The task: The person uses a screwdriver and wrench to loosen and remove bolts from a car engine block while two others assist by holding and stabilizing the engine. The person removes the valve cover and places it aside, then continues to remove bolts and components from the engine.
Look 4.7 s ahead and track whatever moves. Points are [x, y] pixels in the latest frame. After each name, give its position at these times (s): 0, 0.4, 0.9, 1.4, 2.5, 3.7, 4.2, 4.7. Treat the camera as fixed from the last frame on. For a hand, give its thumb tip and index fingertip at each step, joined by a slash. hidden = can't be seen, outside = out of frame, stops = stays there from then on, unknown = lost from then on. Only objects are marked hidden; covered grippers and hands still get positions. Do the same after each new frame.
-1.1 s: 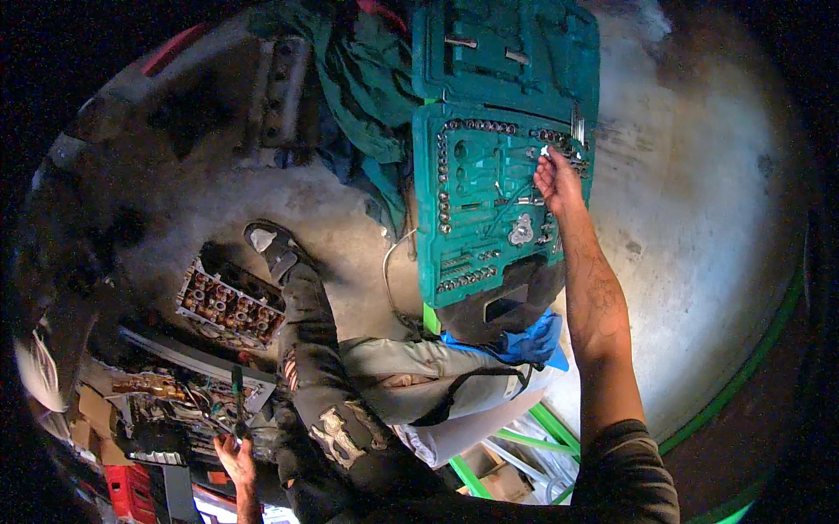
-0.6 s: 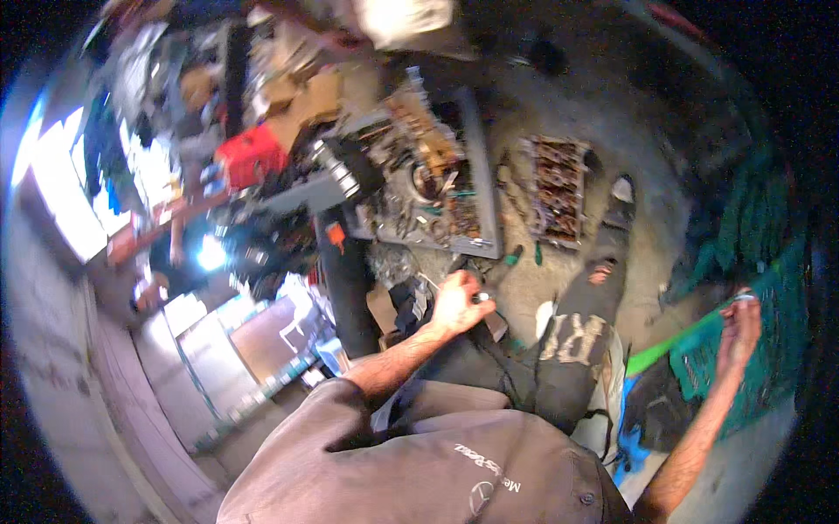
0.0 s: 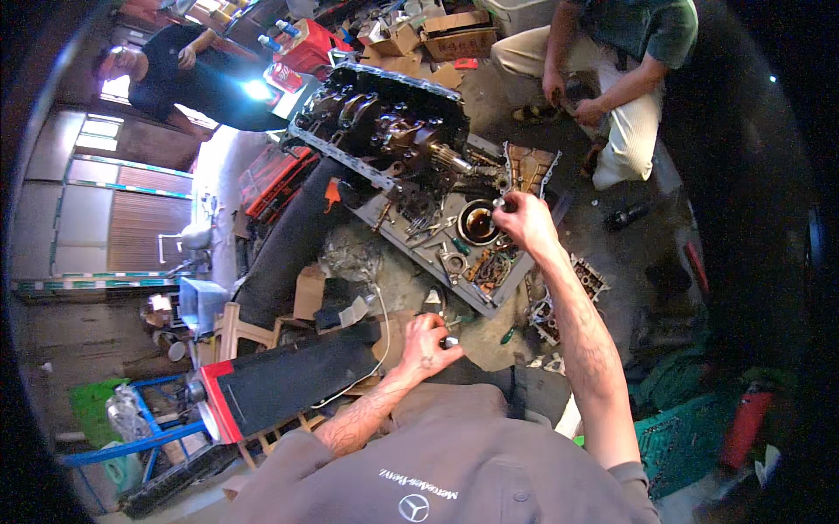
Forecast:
large chrome socket: [502, 204] [489, 173] [482, 172] [484, 172] [563, 219] [646, 472] hidden hidden
green-handled ratchet wrench: [447, 327] [390, 324] [378, 349] [388, 369] hidden hidden [546, 278] [556, 334]
small chrome socket: [448, 342] [380, 338] [369, 359] [381, 377] [376, 363] hidden hidden [539, 349]
left hand: [456, 349]/[446, 337] [389, 340]/[377, 336] [378, 361]/[369, 361] [391, 381]/[381, 379] [379, 367]/[372, 365] [492, 269]/[485, 253] [546, 282]/[541, 266] [543, 359]/[537, 344]
right hand: [498, 213]/[505, 202] [476, 183]/[489, 173] [480, 178]/[493, 181] [480, 175]/[496, 178] [542, 230]/[578, 207] [648, 465]/[644, 471] [647, 459]/[644, 463] [646, 390]/[655, 378]

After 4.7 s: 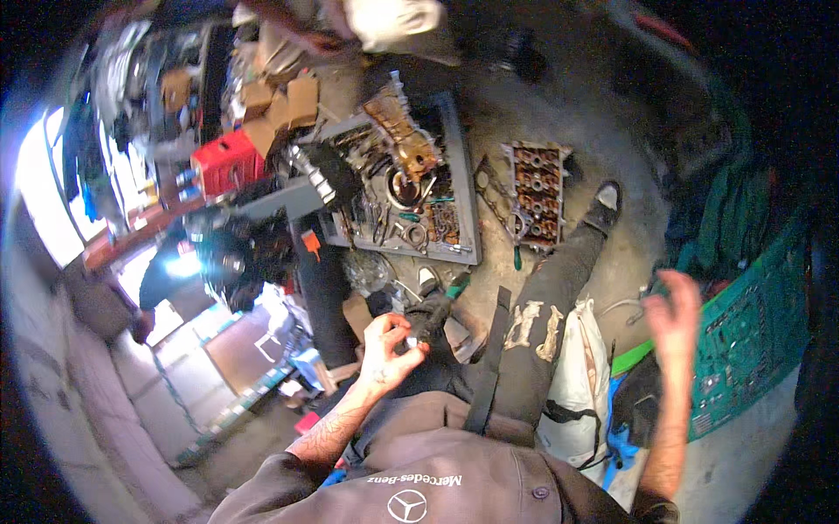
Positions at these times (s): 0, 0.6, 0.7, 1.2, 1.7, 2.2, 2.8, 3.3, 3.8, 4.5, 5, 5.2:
green-handled ratchet wrench: [439, 309] [295, 375] [289, 378] [274, 393] [411, 389] [470, 374] [437, 299] stops
left hand: [421, 351]/[408, 339] [294, 375]/[301, 364] [289, 378]/[295, 368] [273, 395]/[277, 387] [341, 395]/[339, 387] [343, 348]/[342, 340] [335, 206]/[329, 213] [319, 207]/[304, 205] [329, 207]/[313, 201] [374, 242]/[365, 237] [388, 238]/[375, 228] [387, 238]/[374, 227]
right hand: [654, 301]/[665, 275] [294, 385]/[286, 369] [288, 387]/[281, 371] [267, 399]/[274, 386] [396, 384]/[414, 375] [460, 340]/[477, 344] [417, 278]/[430, 281] [424, 275]/[436, 278] [423, 276]/[436, 277] [423, 276]/[436, 279] stops

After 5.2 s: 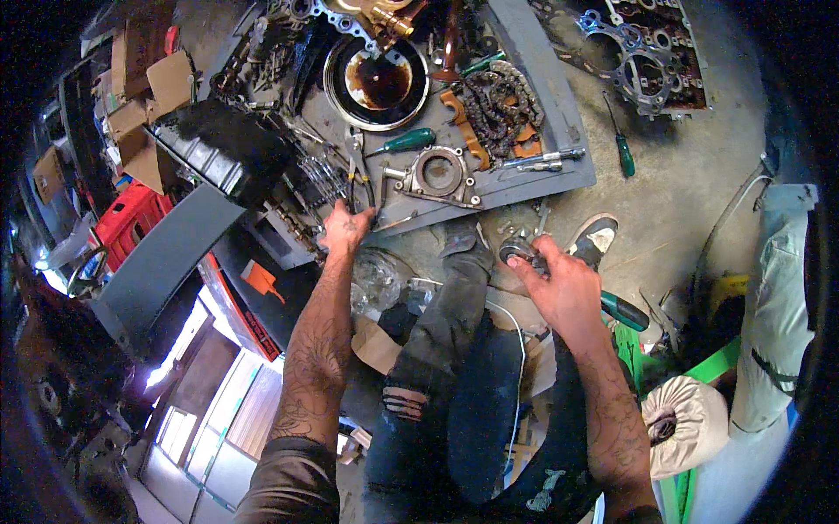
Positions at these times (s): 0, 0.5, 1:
green-handled ratchet wrench: [577, 287] [592, 294] [598, 300]
left hand: [373, 212]/[343, 204] [401, 102]/[398, 103] [421, 113]/[410, 110]
right hand: [517, 261]/[541, 257] [533, 268]/[550, 260] [546, 272]/[560, 268]

